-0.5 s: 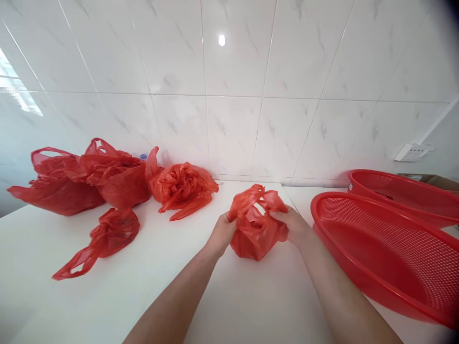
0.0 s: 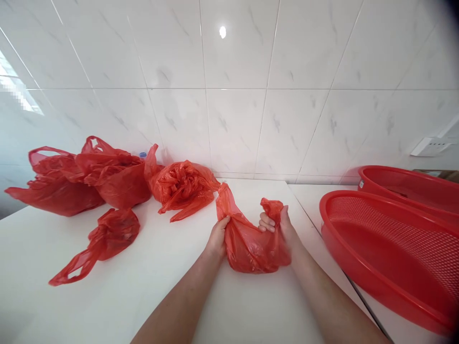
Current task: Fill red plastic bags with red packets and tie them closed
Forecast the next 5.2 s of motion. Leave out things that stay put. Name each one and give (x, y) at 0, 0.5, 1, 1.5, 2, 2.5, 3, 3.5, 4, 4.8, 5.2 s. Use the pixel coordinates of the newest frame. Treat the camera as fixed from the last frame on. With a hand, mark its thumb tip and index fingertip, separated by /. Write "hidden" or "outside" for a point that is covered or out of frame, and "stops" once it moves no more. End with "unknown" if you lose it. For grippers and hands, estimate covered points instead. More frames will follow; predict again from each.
red plastic bag: (254, 243) (255, 254) (251, 235) (249, 227) (251, 232) (248, 233) (249, 232) (250, 221) (247, 211) (248, 219) (193, 228)
left hand: (232, 217)/(236, 219) (252, 225)/(252, 223) (250, 212)/(243, 196) (238, 201)/(244, 201) (236, 202)/(240, 203) (244, 206)/(247, 205) (244, 206)/(246, 204) (226, 199)/(228, 201) (214, 197)/(220, 196) (239, 217)/(241, 216) (179, 229)/(181, 233)
right hand: (280, 205)/(272, 223) (248, 222)/(245, 222) (248, 200)/(248, 205) (262, 195)/(244, 197) (248, 214)/(244, 199) (251, 211)/(248, 212) (252, 210)/(247, 203) (270, 204)/(271, 198) (277, 200)/(276, 201) (267, 199)/(260, 204) (258, 207)/(256, 207)

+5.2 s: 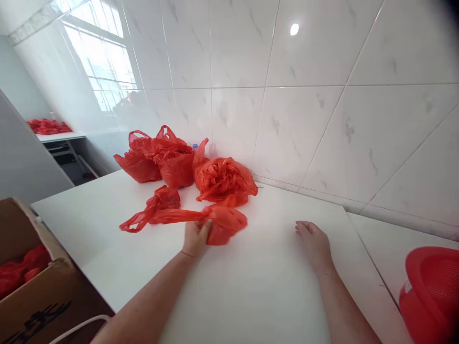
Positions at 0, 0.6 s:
red plastic bag: (222, 223) (169, 207)
left hand: (210, 219)/(210, 224) (228, 217)/(231, 201)

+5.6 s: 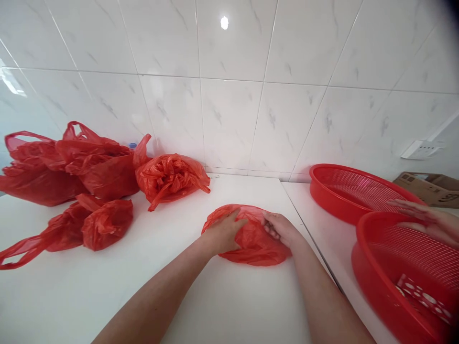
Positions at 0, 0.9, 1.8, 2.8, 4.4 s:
red plastic bag: (250, 237) (245, 230) (249, 231) (250, 224) (249, 222)
red plastic basket: (412, 277) (412, 277) (412, 277) (412, 277) outside
right hand: (263, 211)/(264, 224) (258, 216)/(254, 210) (243, 236)/(246, 231) (251, 224)/(257, 211) outside/(383, 330)

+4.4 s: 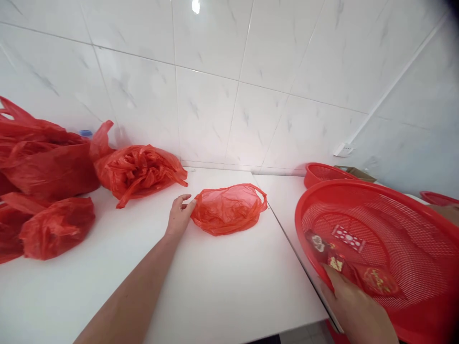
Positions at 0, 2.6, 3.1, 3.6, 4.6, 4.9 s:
red plastic basket: (380, 258) (336, 234) stops
bunch of red packets: (351, 256) hidden (215, 198) (203, 207) stops
small red packet with gold emblem: (317, 243) hidden (216, 209) stops

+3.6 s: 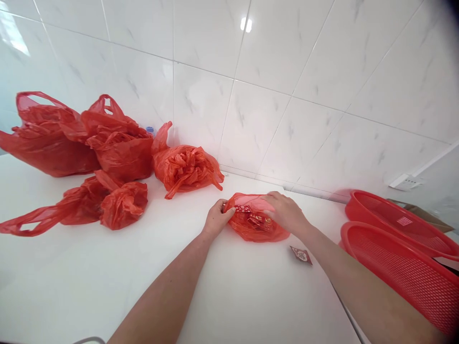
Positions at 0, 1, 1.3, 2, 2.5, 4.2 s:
red plastic bag: (257, 218) (261, 218) (260, 217) (265, 218) (268, 218) (263, 213)
right hand: (269, 210)/(262, 201) (275, 224)/(275, 212) (283, 242)/(276, 234) (300, 226)/(314, 217) (317, 192)/(318, 198) (280, 207)/(278, 197)

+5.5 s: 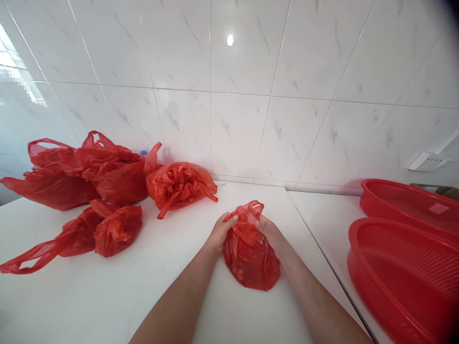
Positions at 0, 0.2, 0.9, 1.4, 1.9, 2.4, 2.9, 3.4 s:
red plastic bag: (251, 251) (251, 254) (253, 258) (254, 257) (255, 255) (251, 236) (247, 229) (248, 236)
left hand: (238, 218)/(240, 218) (245, 227)/(240, 225) (245, 220)/(253, 220) (240, 217)/(247, 215) (249, 224)/(255, 220) (220, 211)/(224, 211) (214, 212)/(218, 212) (251, 233)/(241, 210)
right hand: (255, 221)/(247, 213) (253, 222)/(248, 218) (254, 225)/(254, 228) (253, 234)/(253, 223) (256, 227)/(253, 222) (277, 216)/(280, 212) (281, 219)/(284, 214) (252, 233)/(249, 224)

